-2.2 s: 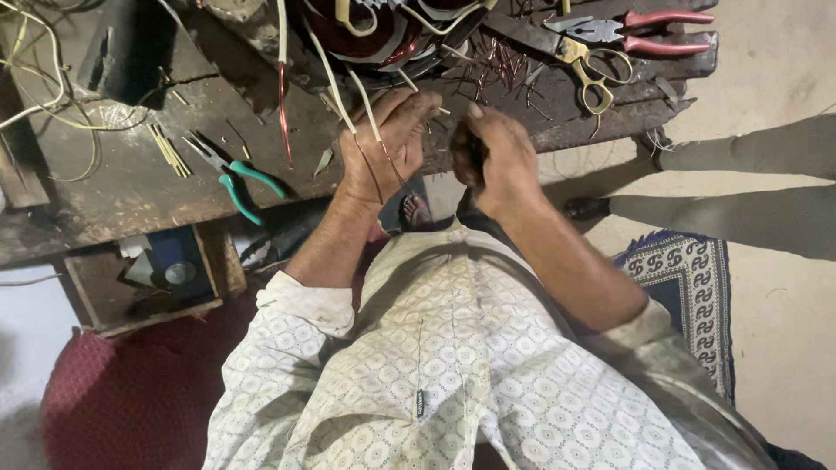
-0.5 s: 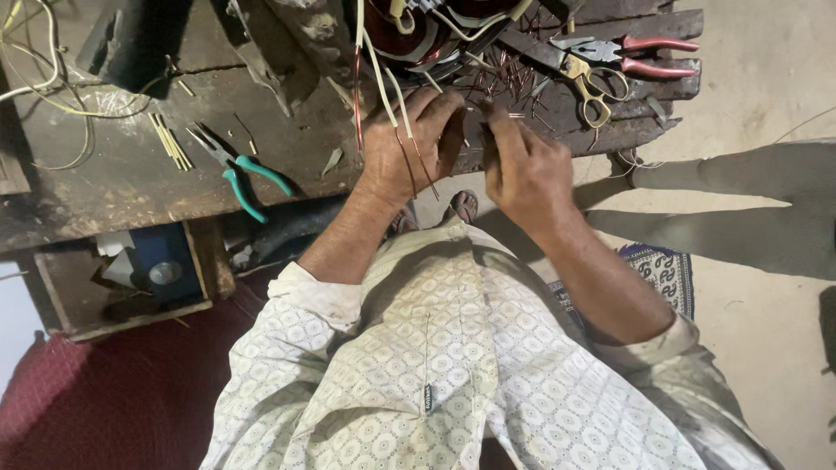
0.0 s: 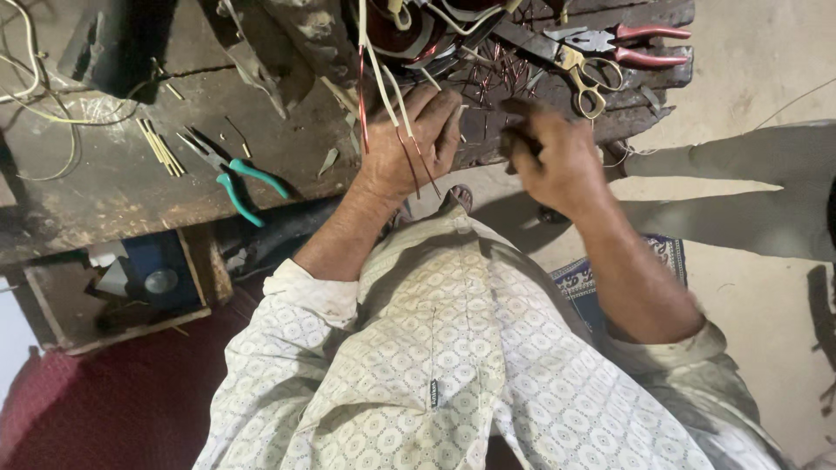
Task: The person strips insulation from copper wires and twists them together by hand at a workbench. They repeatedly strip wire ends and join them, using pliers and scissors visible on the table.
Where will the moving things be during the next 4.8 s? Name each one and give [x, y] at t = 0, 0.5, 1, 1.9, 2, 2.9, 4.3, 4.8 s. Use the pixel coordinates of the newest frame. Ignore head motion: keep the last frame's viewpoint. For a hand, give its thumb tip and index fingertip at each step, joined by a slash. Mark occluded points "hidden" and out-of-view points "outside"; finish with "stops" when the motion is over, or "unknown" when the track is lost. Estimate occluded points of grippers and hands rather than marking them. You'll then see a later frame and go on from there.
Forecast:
short white-sleeved copper wire lead: [464, 106] [464, 105] [462, 107] [452, 115] [454, 113] [439, 105] [454, 107] [460, 107]
small dark wire scraper: [512, 131] [512, 137] [535, 126] [483, 130] [512, 134] [495, 91] [482, 171] [523, 155]
left hand: [453, 115]/[453, 97] [452, 110]/[453, 93] [449, 112]/[450, 101] [436, 116]/[445, 103] [434, 117]/[445, 102] [434, 99]/[427, 92] [442, 106]/[443, 93] [445, 109]/[448, 97]
right hand: [520, 137]/[508, 111] [512, 131]/[511, 105] [529, 133]/[519, 110] [483, 144]/[473, 141] [502, 142]/[494, 138] [493, 112]/[488, 108] [488, 144]/[478, 159] [512, 146]/[510, 158]

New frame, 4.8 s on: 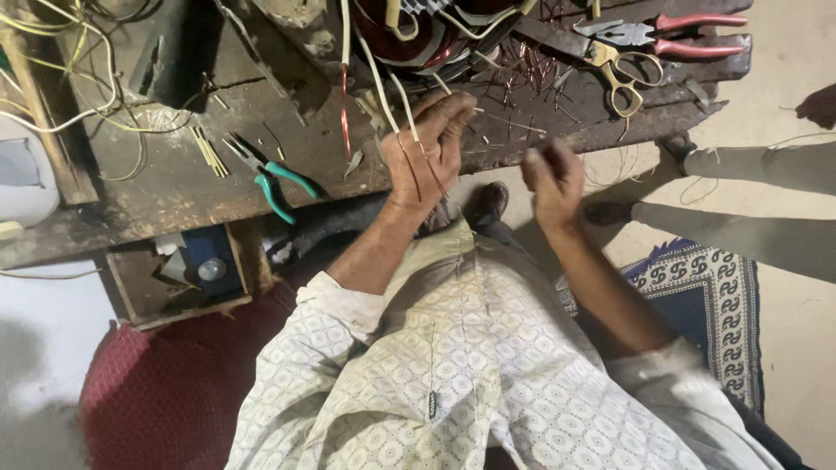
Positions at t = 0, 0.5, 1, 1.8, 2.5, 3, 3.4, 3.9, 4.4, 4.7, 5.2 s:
short white-sleeved copper wire lead: [478, 110] [479, 115] [481, 109] [482, 112] [481, 113] [472, 115] [476, 117] [460, 104] [464, 121] [461, 122] [468, 111]
small dark wire scraper: [549, 157] [576, 174] [580, 165] [584, 153] [572, 131] [484, 116] [552, 159] [470, 114] [474, 118] [476, 121] [480, 125]
right hand: [536, 147]/[535, 160] [536, 158]/[558, 155] [530, 145]/[551, 133] [550, 147]/[556, 150] [560, 140]/[563, 146] [481, 123]/[473, 119] [546, 166]/[536, 158] [487, 128]/[485, 95] [546, 121]/[543, 102] [518, 118]/[511, 87] [478, 119]/[472, 127]

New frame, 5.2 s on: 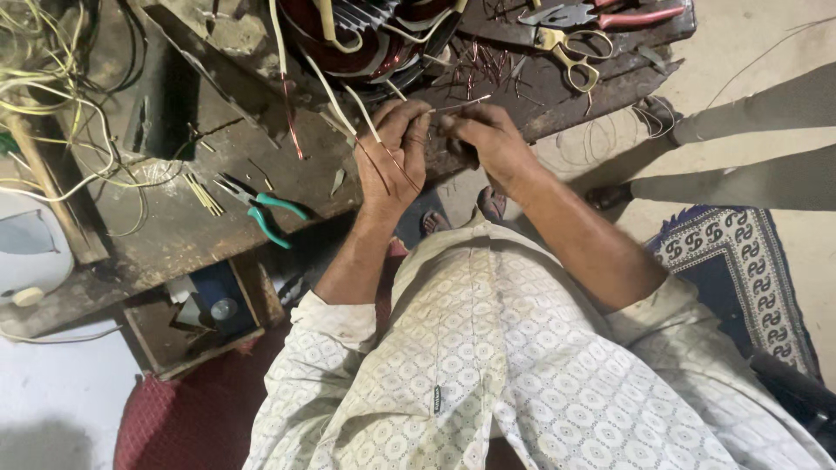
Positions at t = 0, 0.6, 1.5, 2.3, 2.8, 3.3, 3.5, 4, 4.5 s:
short white-sleeved copper wire lead: [432, 111] [424, 108] [374, 84] hidden hidden hidden hidden hidden hidden
white-sleeved copper wire lead: [378, 137] [378, 137] [378, 137] [378, 137] [378, 137] [399, 117] [405, 109] [398, 85] [397, 87]
long white-sleeved wire with dark tip: [351, 129] [351, 129] [351, 129] [351, 129] [303, 17] [269, 62] stops
small dark wire scraper: [448, 123] [591, 96] [556, 90] [505, 127] [477, 142] [448, 140] [434, 119] [417, 96] hidden
left hand: [421, 116]/[422, 107] [421, 116]/[409, 104] [353, 95]/[378, 91] [375, 172]/[365, 169] [330, 49]/[334, 2] [378, 122]/[391, 97] [388, 110]/[394, 90] [370, 108]/[387, 81] [369, 111]/[388, 82]
right hand: [445, 117]/[441, 127] [591, 92]/[588, 94] [545, 88]/[544, 90] [505, 129]/[496, 133] [475, 143]/[469, 147] [428, 147]/[447, 127] [415, 123]/[430, 109] [403, 97]/[416, 102] [429, 81]/[444, 64]

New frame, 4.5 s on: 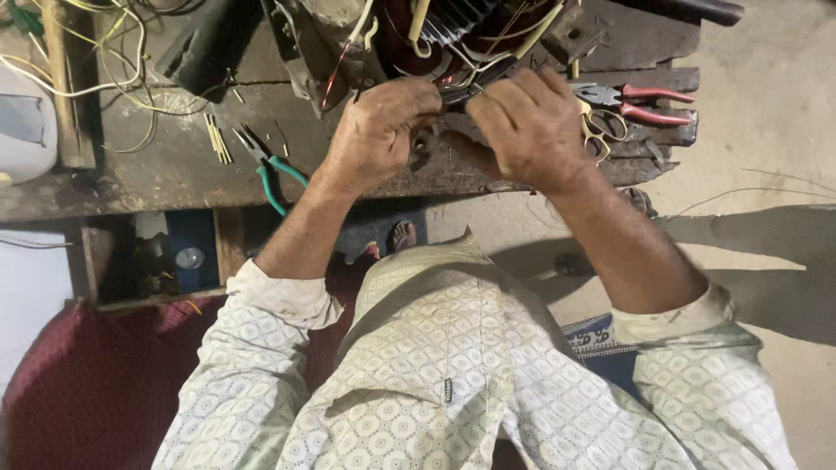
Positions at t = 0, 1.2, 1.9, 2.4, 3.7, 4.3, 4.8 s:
white-sleeved copper wire lead: [441, 110] [453, 122] [436, 107] [449, 132] [449, 137] [446, 141] [440, 144]
small dark wire scraper: hidden [459, 138] [472, 153] [480, 163] [488, 177] [506, 188] [484, 196]
left hand: [407, 121]/[434, 103] [426, 121]/[446, 104] [410, 127]/[430, 109] [425, 126]/[440, 117] [425, 136]/[443, 122] [420, 141]/[440, 128] [412, 142]/[435, 131]
right hand: [470, 114]/[488, 104] [463, 146]/[458, 156] [472, 138]/[476, 126] [471, 170]/[469, 170] [492, 187]/[491, 164] [500, 190]/[489, 182] [474, 195]/[469, 189]

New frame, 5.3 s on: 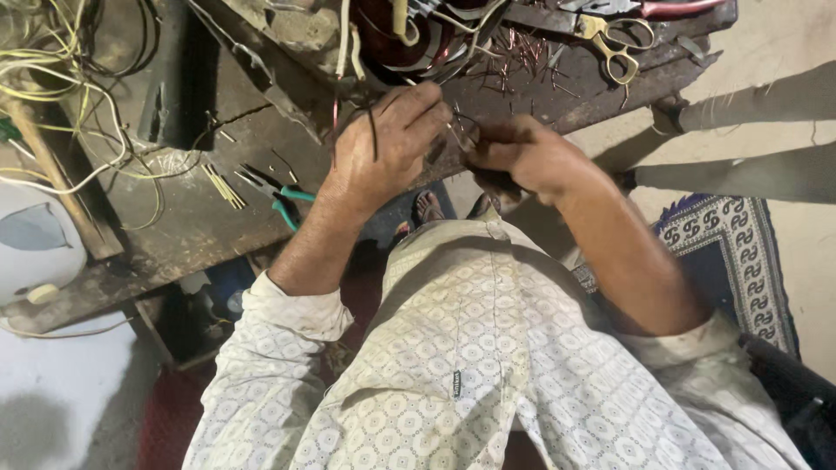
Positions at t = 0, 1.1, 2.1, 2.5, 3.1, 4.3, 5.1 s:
white-sleeved copper wire lead: [451, 125] [464, 113] [450, 129] [454, 127] [451, 86] [449, 94] [454, 121]
small dark wire scraper: [473, 146] [496, 127] [461, 121] [486, 127] [503, 115] [508, 115] hidden
left hand: [422, 127]/[445, 106] [438, 118]/[454, 96] [422, 131]/[448, 107] [421, 134]/[444, 112] [438, 87]/[439, 78] [434, 90]/[438, 79] [427, 127]/[448, 104]
right hand: [479, 154]/[471, 157] [499, 142]/[502, 114] [462, 144]/[451, 141] [496, 134]/[483, 131] [510, 128]/[500, 106] [493, 116]/[497, 133] [485, 161]/[504, 118]

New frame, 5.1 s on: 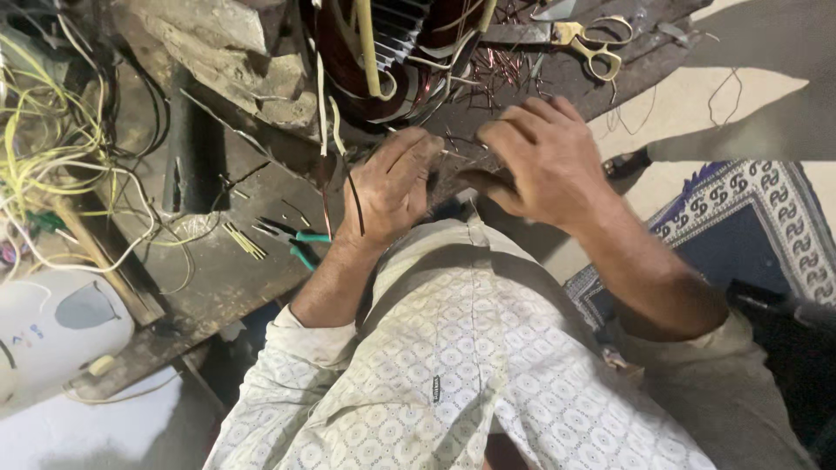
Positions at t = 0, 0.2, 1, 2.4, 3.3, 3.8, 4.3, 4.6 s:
white-sleeved copper wire lead: [444, 151] [442, 157] [429, 119] [442, 148] [437, 161] [437, 170] [438, 165] [439, 163]
small dark wire scraper: hidden hidden hidden [470, 157] [516, 171] [481, 198] [480, 177] [480, 165]
left hand: [419, 160]/[435, 138] [415, 170]/[434, 145] [410, 146]/[417, 124] [422, 154]/[426, 142] [404, 169]/[427, 149] [402, 174]/[428, 153] [404, 172]/[427, 151] [407, 169]/[430, 150]
right hand: [480, 183]/[491, 141] [466, 187]/[474, 168] [471, 108]/[462, 93] [470, 173]/[464, 174] [503, 170]/[505, 177] [477, 195]/[492, 193] [483, 188]/[494, 173] [470, 180]/[478, 181]

